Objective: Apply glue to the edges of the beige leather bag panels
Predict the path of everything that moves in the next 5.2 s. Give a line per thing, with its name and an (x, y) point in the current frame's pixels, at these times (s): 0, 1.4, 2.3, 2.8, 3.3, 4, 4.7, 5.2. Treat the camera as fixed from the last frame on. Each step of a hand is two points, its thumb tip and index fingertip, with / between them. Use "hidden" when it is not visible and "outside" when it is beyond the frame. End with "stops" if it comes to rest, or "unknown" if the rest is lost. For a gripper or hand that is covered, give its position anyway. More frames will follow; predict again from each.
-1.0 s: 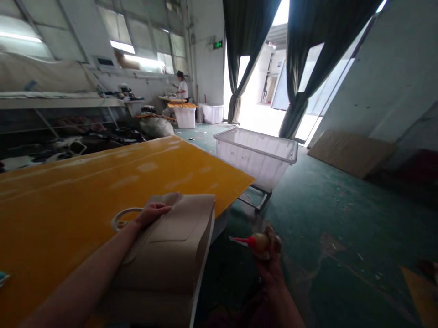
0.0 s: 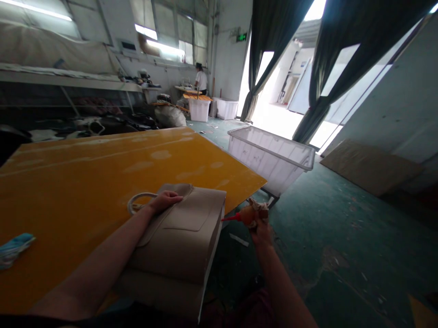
beige leather bag with loop handles: (179, 244) hidden hidden hidden (188, 208) (178, 208) (177, 209) (174, 209)
glue bottle with red nozzle: (248, 216) (239, 262) (244, 298) (261, 279) (276, 262) (254, 249) (258, 240) (249, 260)
right hand: (255, 211)/(259, 206) (249, 258)/(252, 248) (260, 293)/(256, 284) unknown

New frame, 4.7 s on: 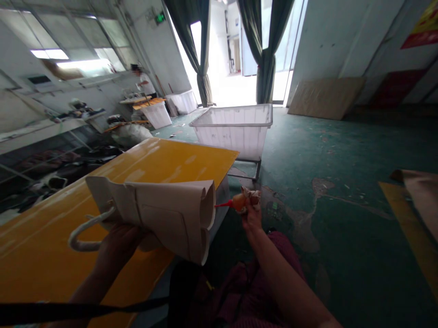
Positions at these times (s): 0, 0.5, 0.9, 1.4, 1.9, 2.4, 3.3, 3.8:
beige leather bag with loop handles: (159, 213) (157, 215) (151, 214) (150, 215) (148, 214) (149, 215) (150, 215) (153, 215)
glue bottle with red nozzle: (240, 202) (236, 220) (237, 222) (237, 220) (237, 221) (238, 220) (232, 222) (233, 208)
left hand: (140, 230)/(142, 236) (139, 234)/(140, 239) (135, 238)/(137, 243) (136, 237)/(136, 244) (136, 238)/(134, 244) (136, 238)/(133, 244) (135, 239)/(136, 244) (136, 237)/(141, 241)
right hand: (246, 199)/(249, 196) (244, 214)/(246, 211) (246, 215)/(247, 213) (245, 215)/(246, 211) (243, 216)/(248, 210) (245, 214)/(249, 207) (238, 217)/(244, 206) (239, 205)/(244, 197)

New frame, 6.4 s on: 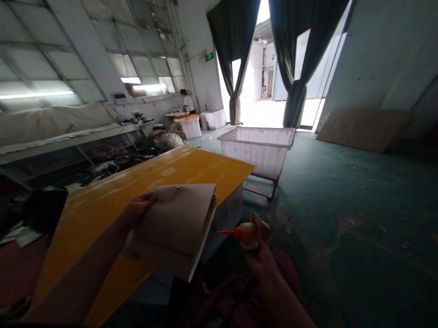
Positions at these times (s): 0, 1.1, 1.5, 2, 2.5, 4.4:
glue bottle with red nozzle: hidden (234, 203) (232, 215) (230, 227) (227, 246) (233, 205)
left hand: (162, 196)/(160, 196) (153, 193)/(156, 196) (152, 197)/(154, 199) (153, 199)/(153, 201) (150, 203)/(149, 204) unknown

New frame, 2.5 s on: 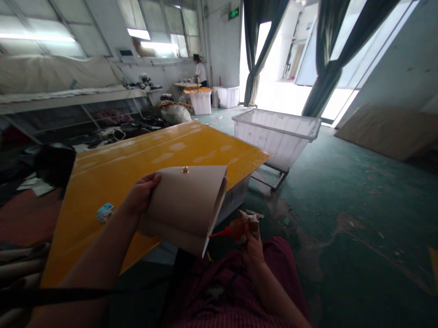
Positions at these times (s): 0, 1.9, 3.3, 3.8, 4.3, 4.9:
beige leather bag panel with gold studs: (183, 206) hidden (203, 186) stops
glue bottle with red nozzle: (237, 230) (246, 192) (257, 206) (255, 193) (251, 212) (254, 193)
right hand: (245, 225)/(249, 220) (252, 186)/(258, 191) (265, 202)/(270, 199) (260, 190)/(265, 189) (258, 207)/(262, 202) (259, 189)/(264, 188)

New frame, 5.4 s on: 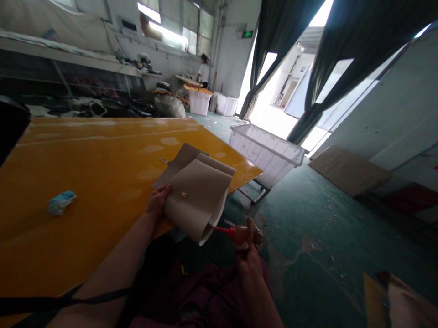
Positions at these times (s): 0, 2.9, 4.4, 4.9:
beige leather bag panel with gold studs: (196, 192) (195, 193) hidden (205, 178)
glue bottle with red nozzle: (241, 235) (242, 246) (241, 180) (269, 225)
right hand: (250, 232)/(250, 226) (250, 241)/(247, 239) (247, 176)/(243, 173) (280, 219)/(275, 218)

